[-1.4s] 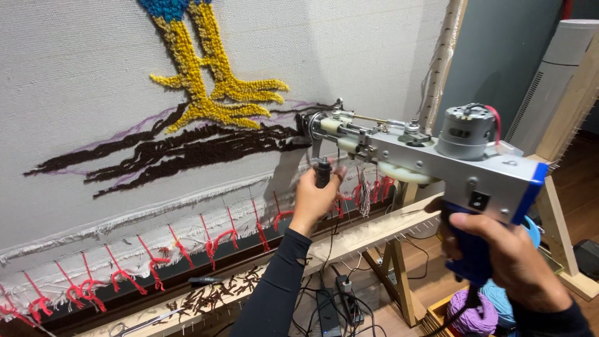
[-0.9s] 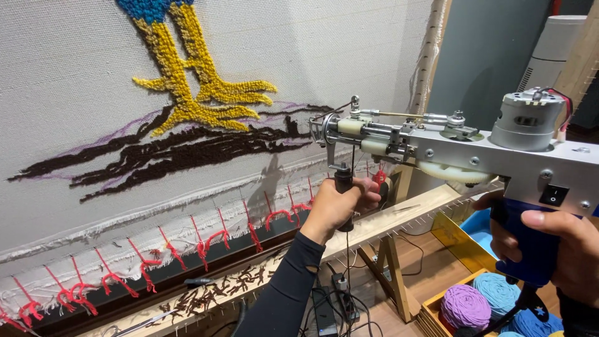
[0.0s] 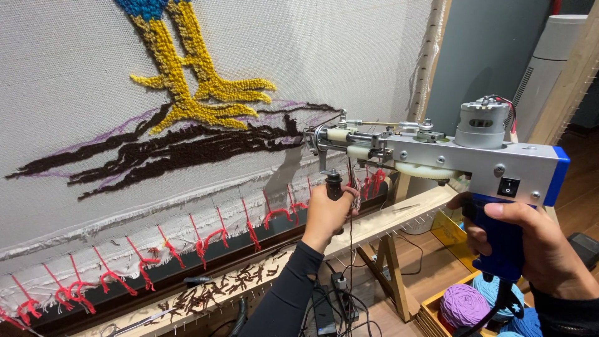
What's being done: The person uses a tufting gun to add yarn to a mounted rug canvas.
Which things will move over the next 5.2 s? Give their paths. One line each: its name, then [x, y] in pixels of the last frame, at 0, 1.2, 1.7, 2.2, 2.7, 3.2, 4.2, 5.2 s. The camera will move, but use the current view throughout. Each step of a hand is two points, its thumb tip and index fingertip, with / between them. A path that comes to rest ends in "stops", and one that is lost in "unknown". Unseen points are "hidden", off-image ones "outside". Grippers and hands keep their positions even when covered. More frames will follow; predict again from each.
silver and blue tufting gun: [449, 159] [421, 161] [403, 164] [410, 157] [461, 155] [457, 157] [418, 154] [437, 150]
left hand: [351, 191]/[356, 196] [343, 180]/[333, 180] [330, 177]/[322, 177] [329, 169]/[322, 167] [352, 180]/[359, 180] [364, 196]/[359, 202] [340, 181]/[334, 185] [350, 176]/[347, 171]
right hand: [489, 206]/[470, 203] [449, 203]/[439, 211] [422, 208]/[422, 219] [429, 204]/[417, 211] [496, 205]/[469, 201] [500, 202]/[470, 203] [447, 196]/[437, 206] [469, 195]/[445, 199]

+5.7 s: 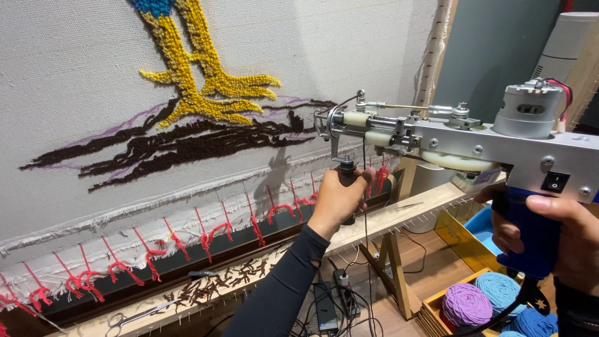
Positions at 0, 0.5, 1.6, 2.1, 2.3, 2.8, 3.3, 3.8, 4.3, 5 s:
silver and blue tufting gun: [487, 150] [460, 154] [433, 153] [420, 148] [419, 147] [436, 148] [474, 149] [458, 150] [421, 160] [425, 155]
left hand: [371, 173]/[370, 181] [362, 179]/[368, 183] [349, 176]/[350, 181] [334, 174]/[338, 174] [335, 170]/[336, 170] [349, 170]/[349, 165] [365, 183]/[368, 186] [367, 183]/[369, 186] [350, 170]/[349, 167] [345, 164]/[340, 158]
right hand: [529, 201]/[487, 202] [502, 201]/[475, 203] [465, 195]/[453, 205] [445, 189]/[425, 202] [441, 187]/[423, 201] [466, 191]/[442, 197] [516, 200]/[480, 200] [499, 194]/[479, 199] [450, 202]/[447, 214] [447, 200]/[434, 208]

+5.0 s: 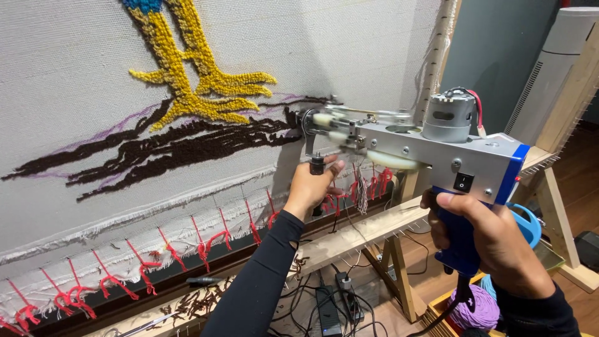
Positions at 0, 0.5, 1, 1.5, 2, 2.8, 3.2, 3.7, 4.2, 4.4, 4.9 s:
silver and blue tufting gun: [423, 152] [473, 146] [468, 149] [447, 147] [423, 145] [461, 142] [496, 134] [513, 127] [501, 127] [497, 128] [493, 130]
left hand: [341, 163]/[336, 156] [358, 175]/[368, 171] [367, 183]/[369, 188] [359, 174]/[358, 180] [340, 167]/[342, 164] [353, 173]/[364, 167] [363, 163]/[361, 177] [298, 136]/[295, 126] [300, 138]/[290, 128] [296, 132]/[292, 125] [300, 141]/[294, 138]
right hand: [446, 198]/[432, 206] [517, 195]/[483, 193] [514, 198]/[478, 196] [485, 194]/[467, 196] [450, 191]/[432, 199] [501, 191]/[472, 189] [540, 189]/[489, 188] [552, 190]/[492, 191] [546, 185]/[487, 185] [544, 187]/[487, 185] [539, 189]/[488, 188]

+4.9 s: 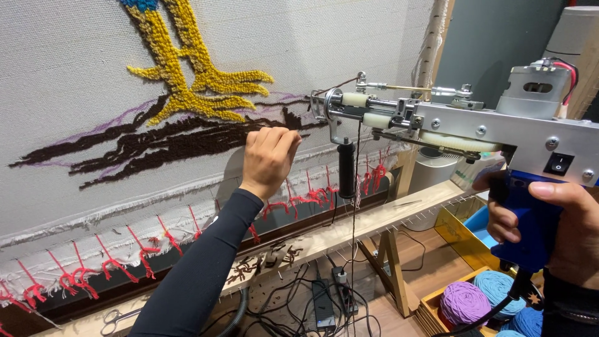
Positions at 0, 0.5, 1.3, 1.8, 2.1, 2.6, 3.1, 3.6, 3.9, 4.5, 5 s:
silver and blue tufting gun: [490, 130] [487, 131] [485, 130] [477, 130] [470, 132] [480, 130] [478, 131] [482, 130] [490, 131] [497, 144] [500, 164]
left hand: [301, 140]/[295, 137] [295, 132]/[292, 125] [279, 113]/[283, 104] [276, 106]/[278, 104] [282, 107]/[283, 100] [279, 113]/[284, 104] [278, 106]/[283, 102] [284, 104]/[283, 98] [292, 117]/[295, 112] [371, 176]/[372, 170] [370, 184]/[374, 184]
right hand: [534, 189]/[485, 187] [531, 188]/[481, 186] [528, 187]/[481, 185] [521, 185]/[474, 185] [513, 184]/[471, 186] [525, 183]/[475, 183] [523, 186]/[474, 187] [529, 185]/[478, 187] [530, 185]/[480, 188] [545, 197]/[499, 197] [535, 215]/[501, 214]

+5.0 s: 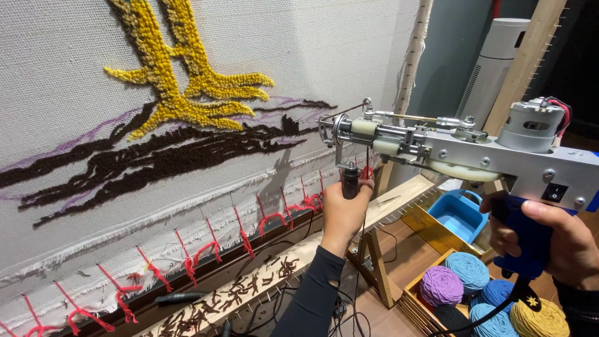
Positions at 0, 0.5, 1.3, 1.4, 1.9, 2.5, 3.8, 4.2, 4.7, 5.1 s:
silver and blue tufting gun: [493, 161] [473, 163] [464, 158] [463, 158] [434, 156] [416, 161] [475, 160] [475, 161] [462, 157] [451, 156]
left hand: [368, 186]/[370, 186] [360, 187]/[356, 196] [355, 188]/[353, 197] [356, 185]/[353, 196] [335, 177]/[334, 183] [328, 172]/[326, 176] [359, 193]/[361, 194] [362, 199]/[358, 202] [353, 191]/[359, 195] [354, 182]/[351, 194]
right hand: [526, 207]/[486, 207] [508, 208]/[473, 209] [502, 202]/[466, 205] [501, 202]/[465, 206] [462, 197]/[435, 206] [437, 204]/[426, 211] [513, 206]/[473, 205] [515, 205]/[475, 206] [504, 203]/[465, 204] [490, 201]/[453, 203]

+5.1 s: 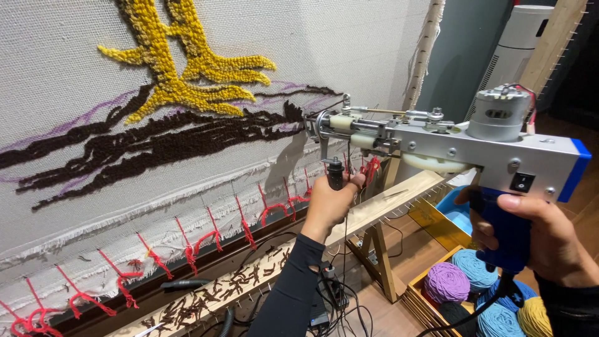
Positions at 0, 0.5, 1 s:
silver and blue tufting gun: [463, 151] [427, 161] [435, 151]
left hand: [360, 177]/[357, 189] [335, 165]/[326, 161] [338, 159]/[329, 155]
right hand: [504, 199]/[464, 200] [451, 205]/[443, 213] [461, 198]/[442, 202]

